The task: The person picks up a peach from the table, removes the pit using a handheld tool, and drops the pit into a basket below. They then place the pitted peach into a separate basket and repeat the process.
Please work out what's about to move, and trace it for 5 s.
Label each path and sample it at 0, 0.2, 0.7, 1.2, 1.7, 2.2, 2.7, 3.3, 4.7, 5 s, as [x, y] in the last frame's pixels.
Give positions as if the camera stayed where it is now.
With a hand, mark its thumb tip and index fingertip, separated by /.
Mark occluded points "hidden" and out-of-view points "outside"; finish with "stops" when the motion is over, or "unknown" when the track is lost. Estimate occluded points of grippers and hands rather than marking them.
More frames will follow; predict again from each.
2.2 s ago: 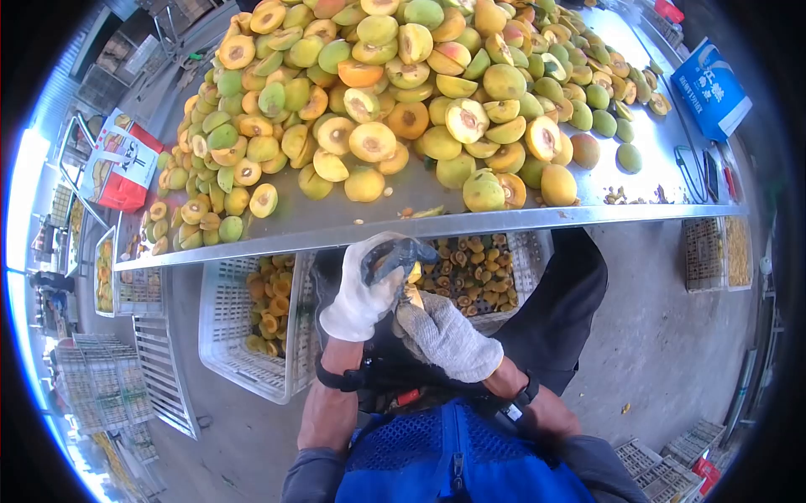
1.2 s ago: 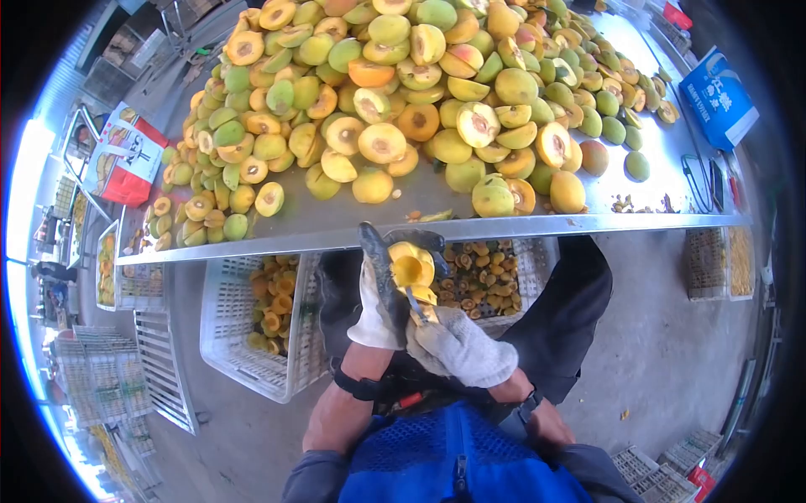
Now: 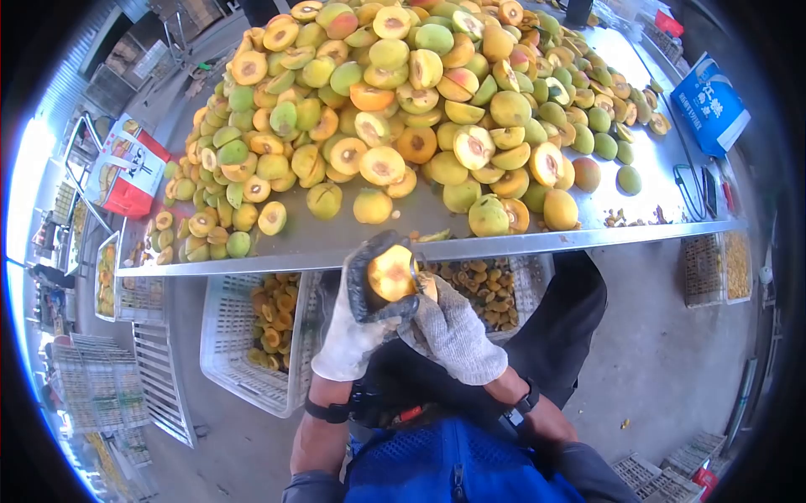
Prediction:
pitting tool with wooden handle: [426, 283] [414, 300] [412, 306] [415, 319] [423, 320] [465, 292] [462, 302] [414, 293] [431, 323] [467, 296]
yellow peach half: [392, 272] [390, 286] [402, 282] [411, 296] [417, 296] [276, 284] hidden hidden hidden hidden
yellow peach half: [371, 206] [371, 206] [371, 206] [371, 206] [371, 206] [371, 206] [352, 222] [397, 278] [406, 292] [264, 293]
left hand: [407, 296]/[385, 243] [372, 275]/[383, 250] [382, 290]/[380, 266] [390, 287]/[404, 273] [387, 275]/[419, 271] [296, 280]/[280, 248] [349, 222]/[357, 193] [353, 266]/[394, 251] [363, 258]/[410, 260] [284, 280]/[269, 262]
right hand: [414, 309]/[410, 295] [405, 323]/[410, 307] [407, 325]/[405, 321] [407, 336]/[405, 346] [433, 326]/[438, 359] [464, 303]/[457, 325] [453, 319]/[448, 327] [410, 314]/[414, 299] [446, 332]/[441, 363] [471, 297]/[462, 322]

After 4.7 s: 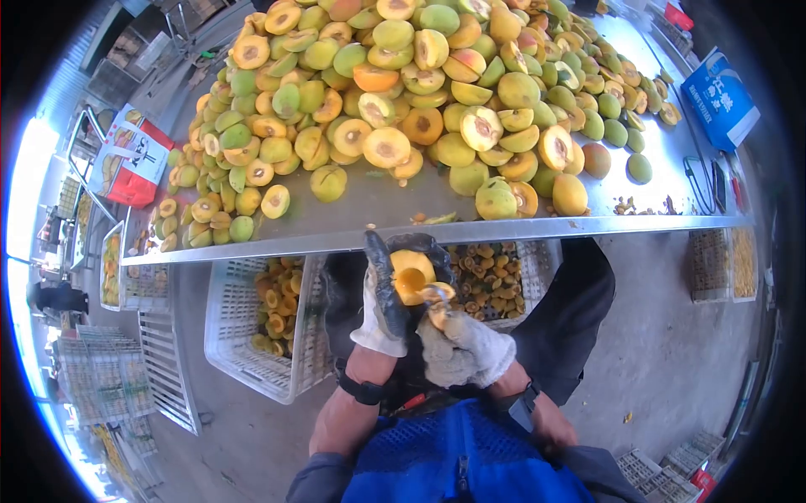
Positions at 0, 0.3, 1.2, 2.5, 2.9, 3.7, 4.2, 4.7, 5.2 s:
pitting tool with wooden handle: [436, 308] [473, 282] [450, 291] [410, 299] [411, 298] [466, 287] [461, 282] [432, 297] [439, 260]
yellow peach half: [411, 275] [265, 276] hidden hidden hidden hidden hidden hidden hidden
yellow-green peach half: [329, 182] [329, 182] [372, 271] [407, 275] [409, 273] [373, 289] hidden hidden hidden
yellow-green peach half: [275, 201] [275, 201] [275, 201] [275, 201] [275, 201] [275, 201] [275, 199] [278, 200] [403, 272]
left hand: [366, 240]/[414, 243] [285, 263]/[270, 245] [329, 257]/[360, 230] [386, 268]/[388, 249] [392, 272]/[396, 250] [323, 263]/[370, 252] [277, 202]/[253, 187] [291, 216]/[269, 186] [408, 303]/[399, 224]
right hand: [451, 318]/[445, 350] [477, 283]/[468, 308] [442, 298]/[437, 311] [405, 320]/[403, 305] [404, 321]/[402, 339] [468, 298]/[462, 323] [459, 294]/[450, 315] [430, 312]/[426, 330] [422, 277]/[414, 283]

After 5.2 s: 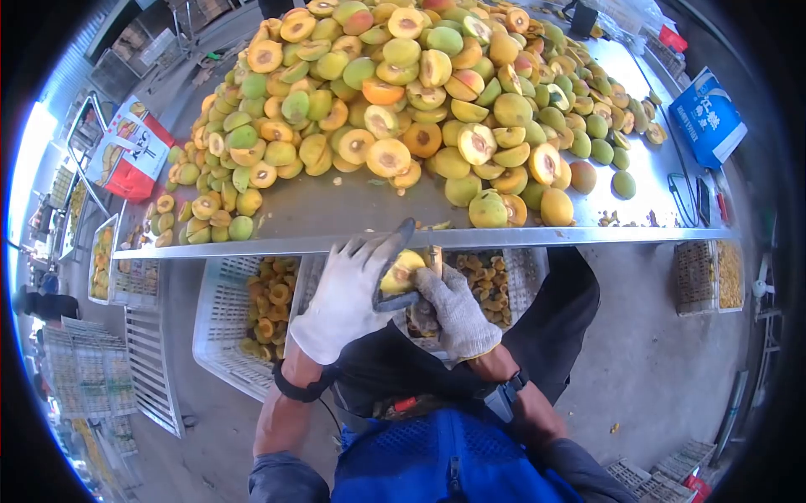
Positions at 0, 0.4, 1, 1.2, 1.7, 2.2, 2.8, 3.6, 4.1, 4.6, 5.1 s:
pitting tool with wooden handle: [436, 262] [425, 289] [406, 303] [405, 305] [409, 304] [403, 296] [449, 302] [459, 288] [447, 281] [421, 270] [442, 261]
yellow-green peach half: [401, 273] [392, 279] [400, 283] [405, 285] [409, 288] [396, 285] [396, 282] hidden hidden hidden hidden
large yellow-orange peach half: [388, 157] [388, 157] [388, 157] [388, 157] [388, 157] [388, 157] [388, 157] [399, 173] [389, 245] [412, 253] [408, 262]
left hand: [406, 302]/[401, 226] [350, 263]/[384, 252] [381, 263]/[397, 260] [397, 266]/[393, 257] [404, 280]/[403, 260] [364, 255]/[409, 262] [359, 252]/[394, 250] [396, 180]/[377, 151] [380, 250]/[364, 218] [390, 244]/[399, 232] [406, 257]/[400, 233]
right hand: [420, 277]/[411, 283] [416, 304]/[421, 292] [405, 318]/[405, 315] [401, 320]/[399, 340] [408, 316]/[404, 345] [408, 302]/[410, 336] [465, 309]/[453, 338] [457, 300]/[449, 315] [439, 304]/[436, 288] [416, 289]/[422, 283] [424, 281]/[419, 277]

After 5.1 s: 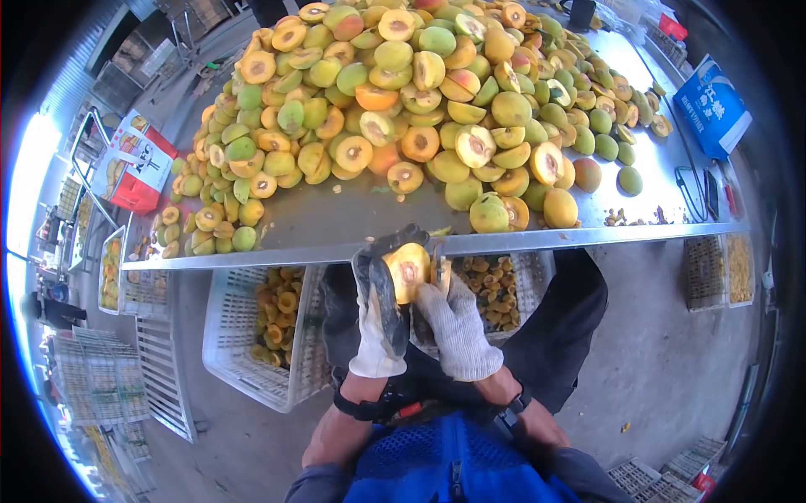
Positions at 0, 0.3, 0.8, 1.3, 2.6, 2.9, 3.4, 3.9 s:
pitting tool with wooden handle: [441, 269] [445, 264] [435, 311] [417, 297] [412, 319] [419, 317] [420, 315] [422, 323]
large yellow-orange peach half: [407, 270] [402, 290] [395, 287] [411, 277] [418, 302] [426, 292] [423, 294] [429, 306]
left hand: [401, 269]/[396, 243] [388, 290]/[387, 262] [388, 280]/[387, 259] [387, 280]/[389, 260] [407, 290]/[413, 275] [427, 292]/[420, 269] [393, 268]/[416, 268] [417, 288]/[433, 284]
right hand: [423, 290]/[418, 286] [431, 281]/[430, 273] [435, 327]/[441, 315] [412, 312]/[417, 310] [417, 339]/[406, 349] [425, 324]/[416, 355] [420, 352]/[408, 337] [422, 341]/[405, 346]

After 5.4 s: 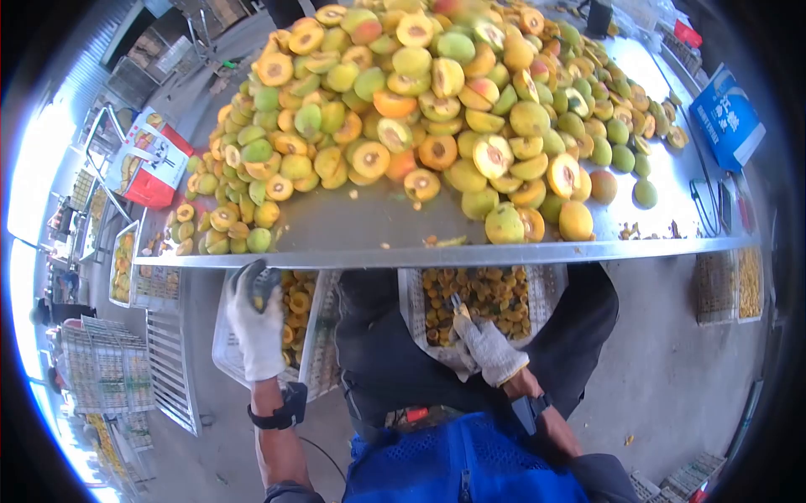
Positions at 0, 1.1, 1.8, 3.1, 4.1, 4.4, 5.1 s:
pitting tool with wooden handle: [458, 307] [462, 273] [437, 301] [430, 315] [444, 321] [442, 329] [489, 314]
yellow peach half: [370, 158] [424, 276] [428, 279] [434, 297] [440, 299] [454, 315] [505, 294]
left hand: [276, 291]/[259, 264] [393, 262]/[420, 244] [388, 269]/[405, 255] [428, 298]/[434, 267] [401, 280]/[435, 270] [445, 300]/[446, 270] [491, 281]/[500, 271]
right hand: [460, 322]/[456, 341] [447, 306]/[449, 281] [433, 319]/[436, 307] [431, 337]/[422, 358] [449, 336]/[440, 364] [447, 348]/[436, 369] [490, 325]/[480, 355]

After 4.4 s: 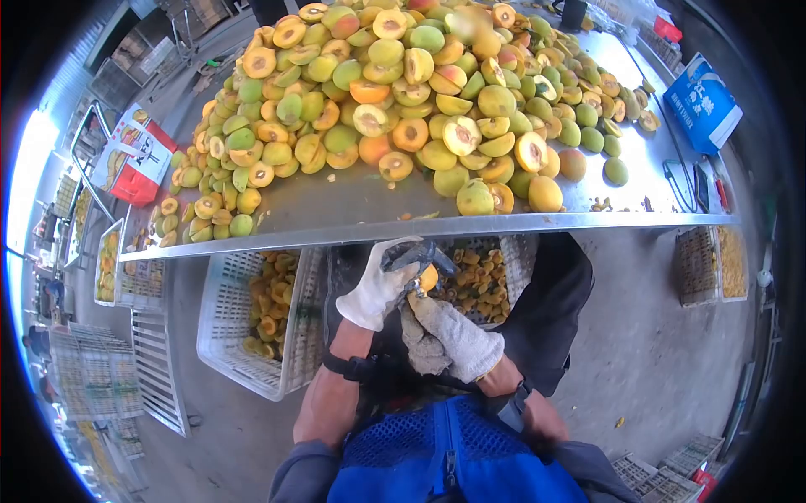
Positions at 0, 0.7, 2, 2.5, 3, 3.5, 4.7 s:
pitting tool with wooden handle: [417, 292] [462, 278] [451, 280] [450, 226] [418, 265] [414, 267] [418, 279]
yellow peach half: [427, 277] [471, 259] hidden hidden hidden hidden hidden
yellow peach half: [395, 165] [395, 165] [397, 168] [414, 232] [401, 248] [407, 249] [414, 259]
left hand: [418, 264]/[418, 237] [461, 242]/[472, 238] [401, 171]/[388, 146] [427, 248]/[421, 210] [382, 233]/[400, 221] [383, 245]/[391, 233] [395, 251]/[390, 235]
right hand: [422, 310]/[413, 332] [463, 287]/[456, 318] [451, 293]/[446, 310] [436, 248]/[437, 227] [413, 293]/[420, 279] [409, 288]/[413, 278] [411, 296]/[406, 293]

